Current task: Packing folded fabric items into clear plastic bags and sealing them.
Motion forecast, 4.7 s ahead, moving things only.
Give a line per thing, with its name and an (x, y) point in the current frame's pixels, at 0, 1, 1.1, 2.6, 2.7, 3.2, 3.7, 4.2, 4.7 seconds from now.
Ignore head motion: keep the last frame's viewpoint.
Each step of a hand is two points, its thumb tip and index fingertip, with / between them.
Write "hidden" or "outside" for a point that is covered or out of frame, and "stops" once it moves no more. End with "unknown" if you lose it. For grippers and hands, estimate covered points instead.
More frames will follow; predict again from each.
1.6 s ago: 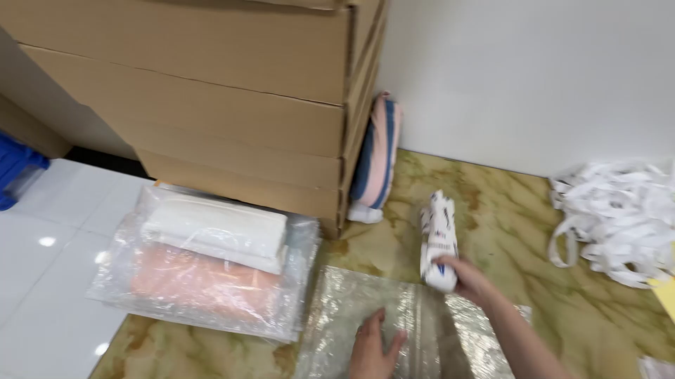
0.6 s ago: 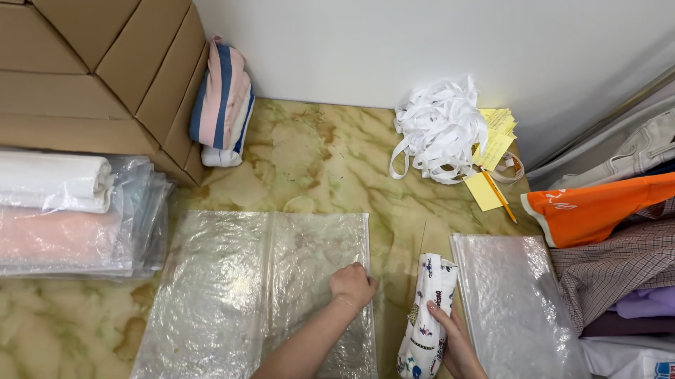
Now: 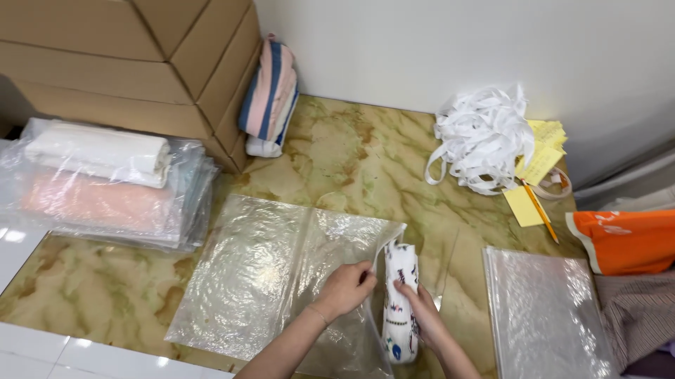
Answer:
rolled white printed fabric: (401, 302) (363, 226) (360, 241) (341, 181) stops
clear plastic zip bag: (292, 286) (346, 242) (357, 242) (375, 261) (371, 264) (353, 261) (335, 267) (339, 265) (347, 263)
left hand: (375, 276)/(373, 288) (394, 297)/(388, 301) (394, 310)/(388, 312) (342, 323)/(343, 321) (344, 336)/(344, 333) (301, 345)/(301, 340) (377, 369)/(382, 344) (420, 359)/(420, 352) (410, 349)/(405, 346)
right hand: (397, 283)/(408, 282) (366, 211)/(354, 213) (358, 233)/(355, 233) (385, 261)/(378, 248) (420, 293)/(409, 285) (468, 366)/(470, 354) (427, 367)/(423, 350) (425, 357)/(423, 351) (440, 343)/(436, 340)

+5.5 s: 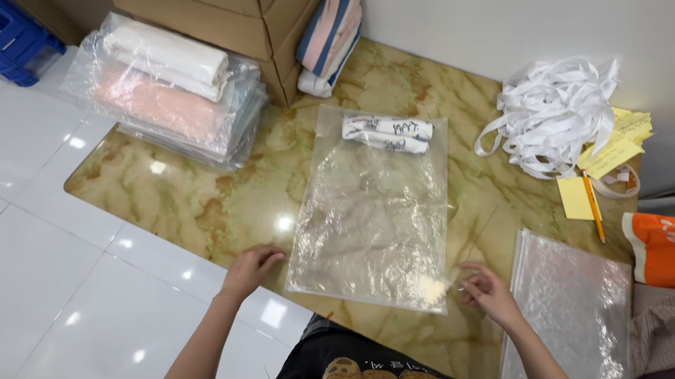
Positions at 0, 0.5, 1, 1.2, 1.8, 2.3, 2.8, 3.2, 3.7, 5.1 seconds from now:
rolled white printed fabric: (387, 134) (387, 134) (382, 167) (367, 207) (358, 208) (361, 194) (368, 213) (375, 191) (358, 186) (358, 186)
clear plastic zip bag: (374, 208) (375, 206) (359, 233) (357, 226) (355, 216) (357, 210) (364, 223) (376, 179) (347, 212) (345, 211)
left hand: (281, 256)/(283, 256) (311, 207)/(322, 181) (292, 209)/(284, 217) (291, 201)/(289, 218) (301, 196)/(295, 171) (354, 204)/(354, 168) (321, 159)/(307, 158) (320, 121)/(317, 124) (261, 215)/(276, 216) (355, 215)/(357, 182)
right hand: (464, 286)/(460, 269) (444, 220)/(429, 202) (415, 269)/(411, 276) (420, 270)/(417, 290) (400, 230)/(432, 219) (364, 209)/(385, 185) (438, 209)/(461, 220) (457, 179)/(463, 174) (397, 291)/(408, 283) (354, 209)/(374, 186)

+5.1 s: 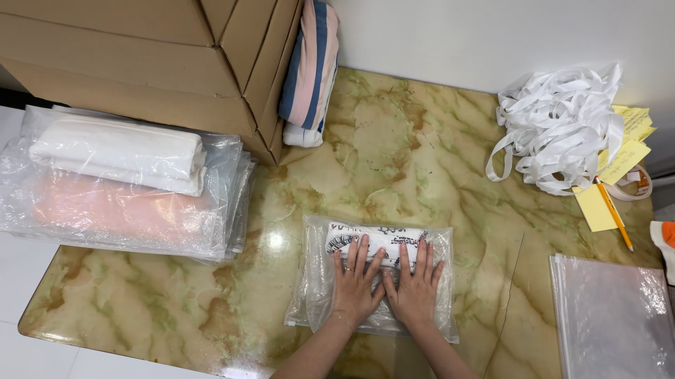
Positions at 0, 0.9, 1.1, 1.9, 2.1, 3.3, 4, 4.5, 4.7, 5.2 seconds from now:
rolled white printed fabric: (377, 244) (380, 248) (381, 251) (116, 170) (99, 138) (30, 241) (147, 209) (124, 213) stops
clear plastic zip bag: (374, 277) (375, 275) (375, 278) (137, 212) (122, 181) (66, 210) (148, 183) (137, 189) stops
left hand: (387, 280)/(384, 247) (310, 250)/(306, 260) (309, 253)/(305, 255) outside outside outside (73, 143)/(64, 114) (98, 139)/(105, 120) (116, 137)/(125, 123) (111, 133)/(116, 125)
right hand: (384, 273)/(402, 243) (449, 268)/(450, 268) (449, 268)/(452, 274) (258, 187)/(262, 186) (221, 160)/(220, 162) (219, 177)/(211, 174) (230, 128)/(238, 132) (109, 176)/(125, 140) (127, 171)/(143, 139) (179, 161)/(186, 146)

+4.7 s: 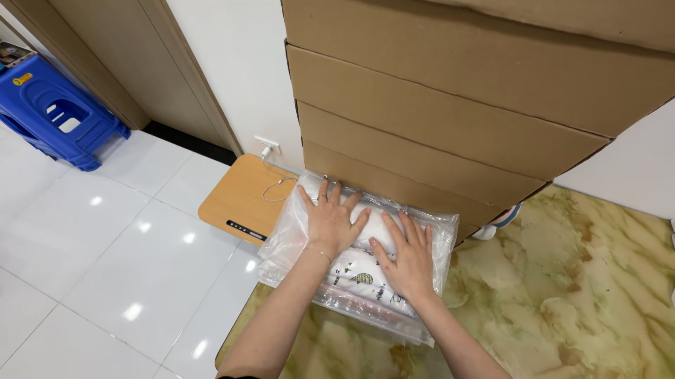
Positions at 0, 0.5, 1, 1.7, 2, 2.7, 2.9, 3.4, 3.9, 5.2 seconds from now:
left hand: (368, 210)/(360, 195) (368, 207)/(354, 196) (281, 220)/(252, 197) outside outside outside outside outside outside outside
right hand: (372, 241)/(384, 215) (407, 239)/(411, 226) (421, 257)/(422, 240) outside outside outside outside outside outside outside

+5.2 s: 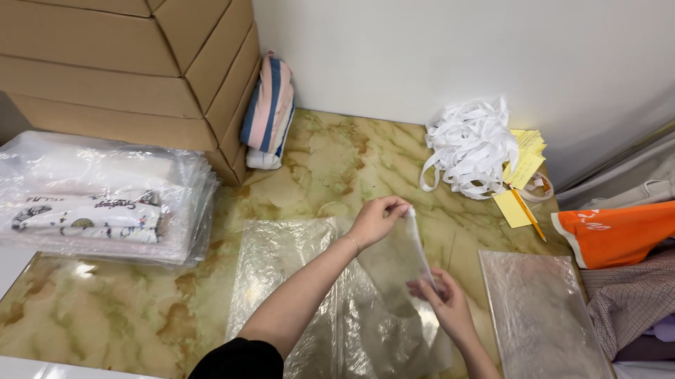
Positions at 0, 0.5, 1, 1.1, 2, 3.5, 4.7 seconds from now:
clear plastic zip bag: (337, 295) (335, 300) (326, 275) (326, 278) (304, 259) (309, 282) (361, 295)
rolled pink and blue striped fabric: (268, 105) (268, 105) (268, 105) (268, 105) (270, 106) (476, 323) (440, 330)
left hand: (406, 207)/(409, 211) (403, 216)/(402, 218) (349, 164)/(350, 166) (355, 173)/(356, 177) (284, 284)/(257, 244) (421, 260)/(400, 269) (465, 338)/(446, 334)
right hand: (421, 283)/(423, 277) (409, 222)/(402, 227) (426, 325)/(422, 337) (434, 326)/(429, 339) (276, 121)/(287, 141) (495, 323)/(470, 325) (443, 316)/(430, 308)

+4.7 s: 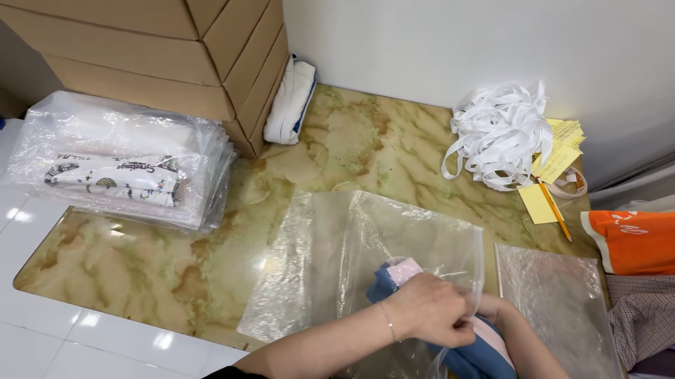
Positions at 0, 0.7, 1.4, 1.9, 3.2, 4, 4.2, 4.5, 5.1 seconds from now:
clear plastic zip bag: (364, 274) (430, 203) (401, 220) (379, 226) (376, 222) (362, 223) (362, 229) (357, 233) (359, 234)
rolled pink and blue striped fabric: (443, 318) (415, 257) (397, 207) (369, 188) (362, 154) (357, 157) (357, 162) (364, 163) (364, 163)
left hand: (467, 327)/(447, 321) (375, 271)/(360, 240) (358, 297)/(360, 296) (322, 266)/(316, 264) (310, 313)/(304, 328) (273, 303)/(275, 315) (272, 304)/(263, 317) (263, 308)/(270, 313) (290, 239)/(319, 220)
right hand: (449, 305)/(436, 296) (429, 246)/(425, 243) (417, 197)/(407, 194) (381, 186)/(378, 197) (339, 341)/(332, 346) (402, 305)/(403, 322) (444, 311)/(443, 330) (452, 300)/(458, 295) (418, 257)/(402, 237)

